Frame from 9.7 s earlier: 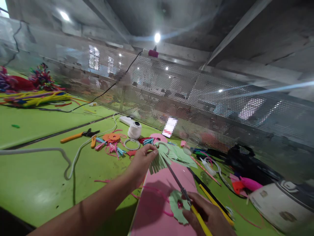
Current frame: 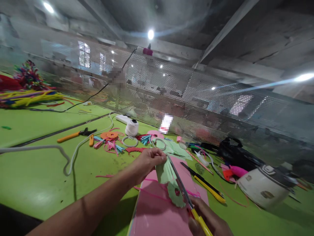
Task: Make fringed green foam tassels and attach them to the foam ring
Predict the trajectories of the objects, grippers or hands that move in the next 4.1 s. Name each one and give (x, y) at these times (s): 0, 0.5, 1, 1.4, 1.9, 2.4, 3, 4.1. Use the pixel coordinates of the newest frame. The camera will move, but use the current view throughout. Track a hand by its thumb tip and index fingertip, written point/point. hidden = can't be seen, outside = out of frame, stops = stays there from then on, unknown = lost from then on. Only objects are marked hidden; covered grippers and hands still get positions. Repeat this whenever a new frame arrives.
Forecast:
scissors with yellow and red handles: hidden hidden hidden (195, 180) (198, 189) stops
wide fringed green foam strip: (166, 170) (166, 171) (163, 169) (156, 154) (171, 186) (175, 184) (177, 189) (176, 234)
left hand: (171, 157)/(165, 160) (171, 158)/(165, 160) (168, 157)/(163, 159) (158, 147)/(154, 148) (175, 173)/(170, 173) (175, 176)/(173, 177) (176, 178)/(173, 183) (164, 179)/(167, 181)

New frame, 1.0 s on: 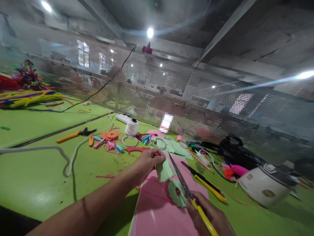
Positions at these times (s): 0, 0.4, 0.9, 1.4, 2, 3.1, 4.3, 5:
scissors with yellow and red handles: hidden (196, 180) (199, 189) stops
wide fringed green foam strip: (163, 169) (157, 154) (172, 187) (176, 184) (179, 189) outside outside outside
left hand: (169, 157)/(164, 159) (159, 146)/(154, 147) (176, 172)/(171, 173) (176, 176)/(173, 176) (177, 178)/(173, 182) (165, 179)/(167, 181) (159, 178)/(160, 175) (158, 171)/(157, 173)

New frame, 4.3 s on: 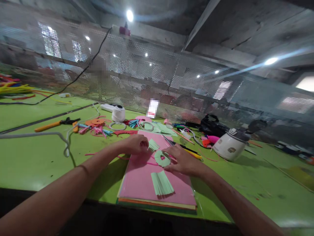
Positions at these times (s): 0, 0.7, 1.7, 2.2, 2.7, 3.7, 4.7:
thin white tape roll: (118, 127) (118, 127) (118, 127) (118, 127) (118, 127) (130, 110) (171, 136)
left hand: (146, 150)/(147, 148) (145, 145)/(144, 148) (168, 172)/(173, 171) (168, 192)/(166, 189) (168, 189)/(164, 189) (167, 186)/(166, 186) (166, 180)/(162, 182)
right hand: (165, 169)/(161, 153) (175, 138)/(175, 144) unknown

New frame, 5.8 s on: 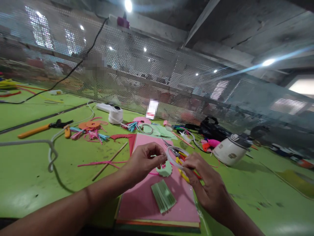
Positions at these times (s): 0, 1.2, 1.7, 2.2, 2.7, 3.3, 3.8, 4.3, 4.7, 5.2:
scissors with yellow and red handles: (179, 157) (178, 156) (200, 160) (194, 167) (196, 169) (206, 162) (209, 166) (209, 166) (209, 166) hidden
thin white tape roll: (177, 157) (158, 145) (158, 143) (162, 148) (164, 148) (159, 148) (163, 146) (171, 146) (172, 149) (184, 164)
left hand: (169, 157)/(165, 159) (161, 148)/(159, 158) (163, 148)/(160, 158) (166, 154)/(167, 160) (166, 154)/(163, 165) (163, 150)/(167, 154) (164, 152)/(169, 155) (158, 149)/(161, 139) (163, 150)/(161, 150) (167, 169)/(166, 171)
right hand: (186, 172)/(182, 172) (187, 171)/(179, 155) (199, 172)/(194, 153) (189, 176)/(189, 160) (191, 177)/(189, 161) (206, 164)/(204, 158) (166, 166)/(163, 152) (173, 158)/(170, 162) (174, 160)/(174, 167) (181, 169)/(182, 172)

